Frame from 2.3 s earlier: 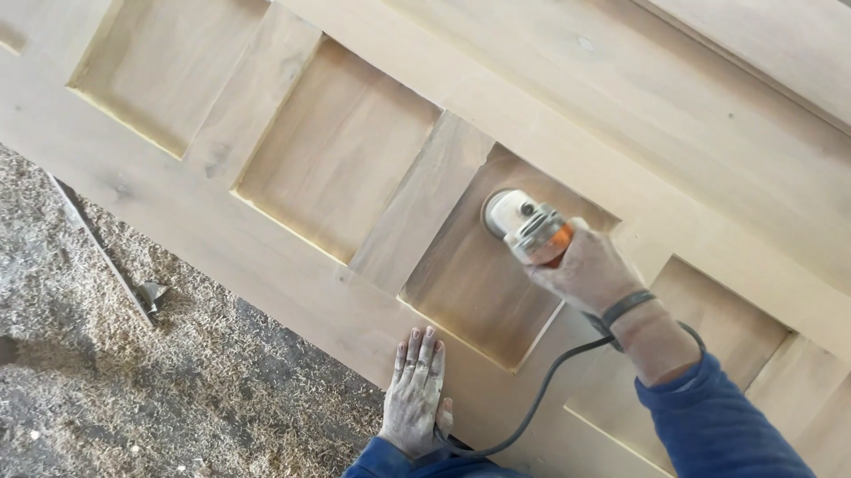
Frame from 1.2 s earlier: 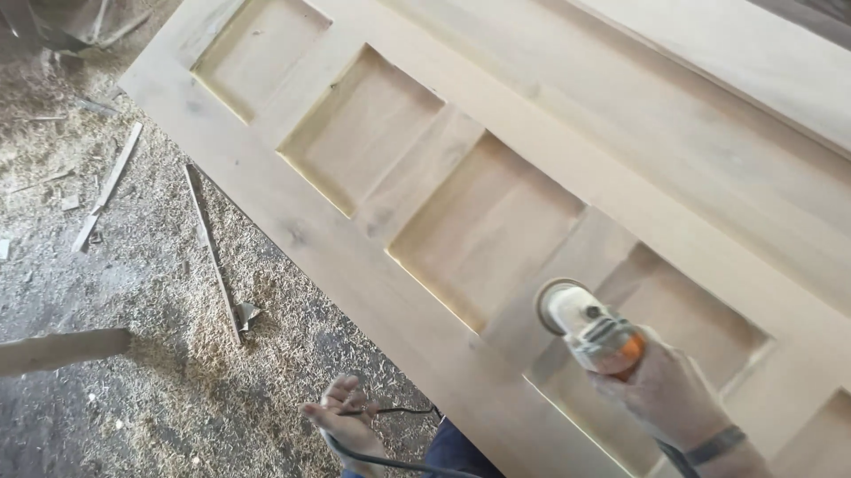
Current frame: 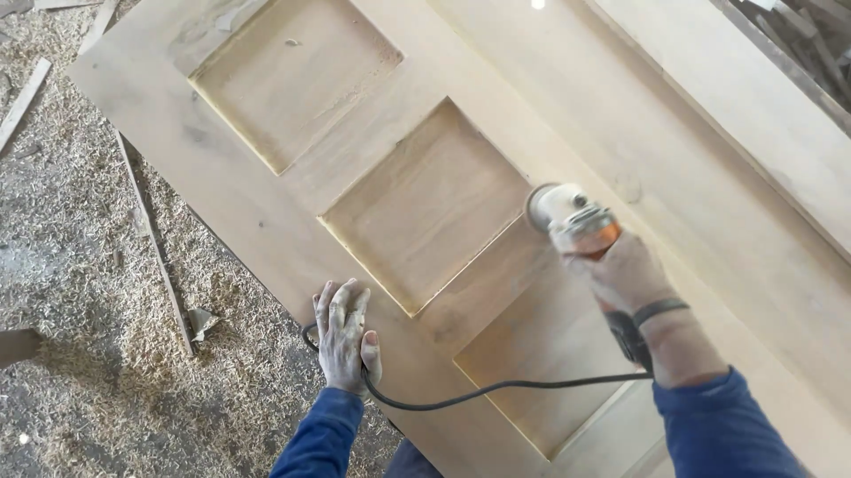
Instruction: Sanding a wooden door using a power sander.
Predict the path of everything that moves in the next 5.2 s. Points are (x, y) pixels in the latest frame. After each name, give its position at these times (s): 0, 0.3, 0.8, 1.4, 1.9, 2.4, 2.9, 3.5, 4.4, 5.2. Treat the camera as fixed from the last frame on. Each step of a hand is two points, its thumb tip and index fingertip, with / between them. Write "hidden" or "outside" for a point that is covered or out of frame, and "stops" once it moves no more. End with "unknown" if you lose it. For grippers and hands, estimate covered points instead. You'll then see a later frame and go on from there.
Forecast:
orange and white corded power sander: (577, 223) (574, 226) (477, 304) (483, 339) (573, 263) (597, 244) (530, 295) (472, 349) (527, 274) (554, 279)
left hand: (370, 330)/(364, 290) (367, 330)/(361, 290) (364, 333)/(352, 286) (378, 350)/(370, 300) (398, 357)/(385, 309) (395, 356)/(384, 307) (387, 369)/(378, 317) (379, 439)/(375, 379) (460, 416)/(465, 345) (433, 430)/(430, 364)
right hand: (565, 264)/(585, 241) (558, 263)/(580, 247) (471, 337)/(506, 319) (493, 380)/(520, 350) (563, 304)/(595, 280) (581, 279)/(600, 262) (518, 328)/(551, 309) (473, 387)/(508, 368) (527, 317)/(560, 290) (541, 314)/(576, 287)

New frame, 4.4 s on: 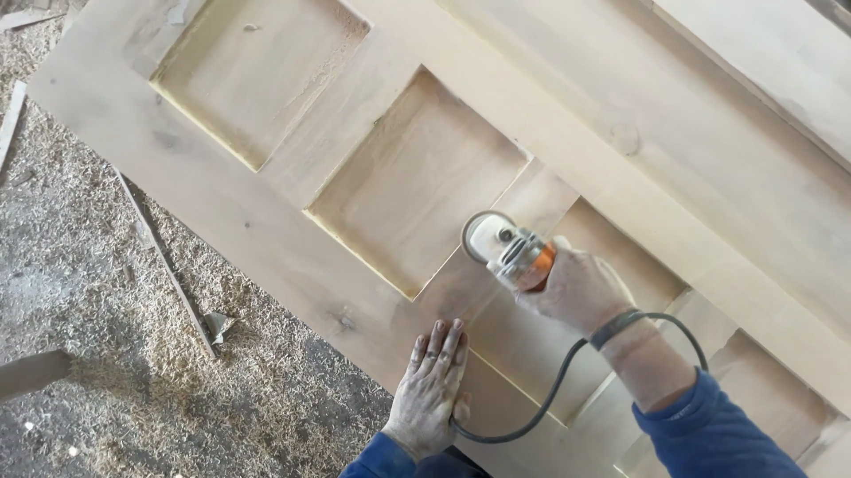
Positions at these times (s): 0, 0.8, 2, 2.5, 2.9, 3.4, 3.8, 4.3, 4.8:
orange and white corded power sander: (513, 254) (541, 255) (522, 346) (511, 341) (527, 316) (588, 252) (601, 265) (519, 330) (530, 362)
left hand: (463, 402)/(460, 331) (437, 419)/(426, 355) (452, 426)/(436, 359) stops
right hand: (518, 296)/(549, 265) (531, 292)/(563, 261) (537, 379)/(557, 346) (534, 383)/(547, 347) (553, 357)/(564, 320) (590, 289)/(608, 252) (594, 302)/(618, 271) (523, 367)/(555, 349) (540, 399)/(565, 378)

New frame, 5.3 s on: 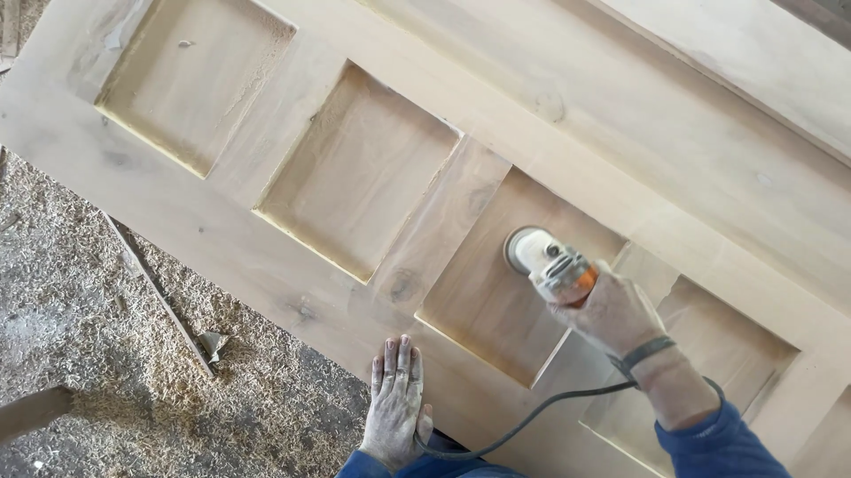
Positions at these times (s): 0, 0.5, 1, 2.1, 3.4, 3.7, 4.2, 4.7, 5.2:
orange and white corded power sander: (555, 268) (592, 249) (508, 333) (528, 317) (537, 319) (523, 355) (577, 312) (604, 257) (569, 315)
right hand: (552, 307)/(583, 281) (579, 287)/(605, 266) (520, 366)/(544, 345) (531, 352)/(562, 328) (539, 352)/(570, 330) (536, 387)/(561, 370) (572, 355)/(604, 333) (593, 295)/(622, 273) (565, 348)/(598, 331)

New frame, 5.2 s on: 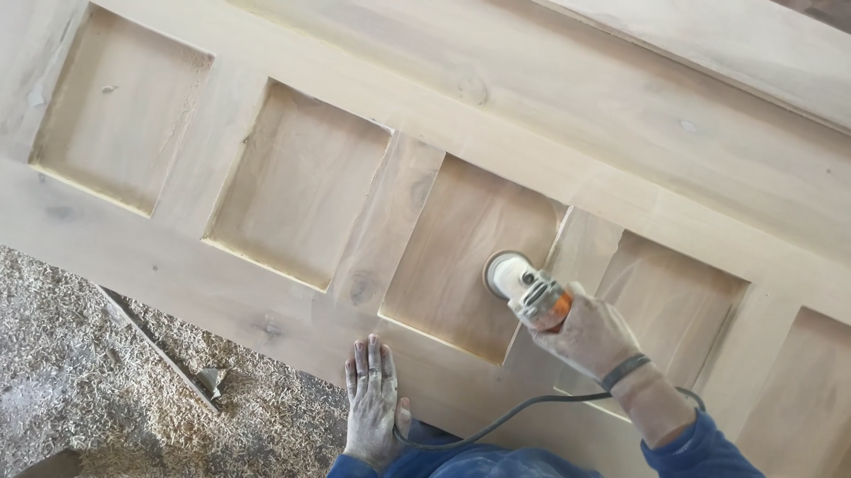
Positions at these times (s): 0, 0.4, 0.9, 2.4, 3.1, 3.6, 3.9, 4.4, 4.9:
orange and white corded power sander: (532, 295) (508, 341) (534, 295) (506, 316) (445, 314) (512, 214) (551, 230) (541, 271) (471, 309)
left hand: (405, 401)/(379, 344) (405, 400)/(380, 345) (406, 402)/(381, 345) (407, 401)/(381, 344) (416, 413)/(402, 349) (429, 412)/(433, 345) (428, 408)/(433, 343) (426, 409)/(430, 343) (410, 404)/(393, 344)
right hand: (532, 328)/(563, 306) (524, 372)/(546, 350) (537, 335)/(567, 317) (522, 346)/(541, 325) (469, 347)/(484, 310) (505, 253)/(534, 233) (543, 269)/(570, 244) (534, 303)/(561, 273) (488, 341)/(507, 310)

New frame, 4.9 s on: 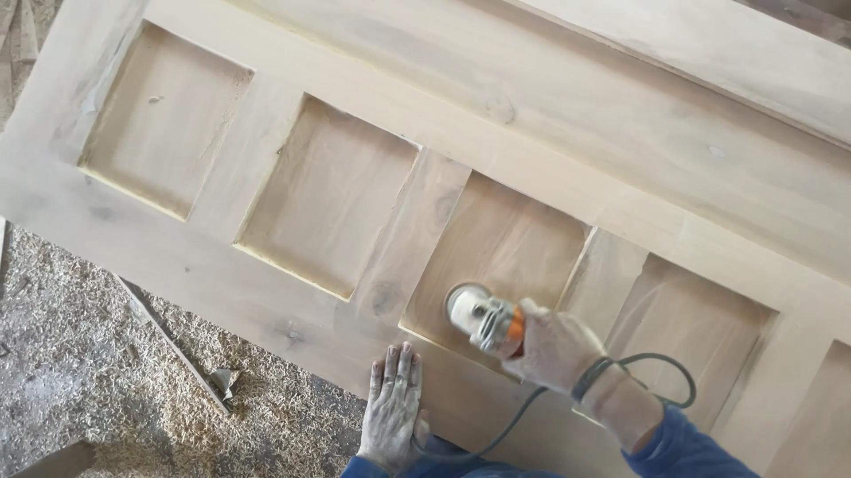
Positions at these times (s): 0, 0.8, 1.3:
orange and white corded power sander: (488, 321) (458, 321) (542, 256)
left hand: (425, 415)/(409, 354) (425, 418)/(408, 354) (402, 411)/(381, 359)
right hand: (504, 354)/(524, 324) (479, 354)/(495, 318) (539, 296)/(563, 270)

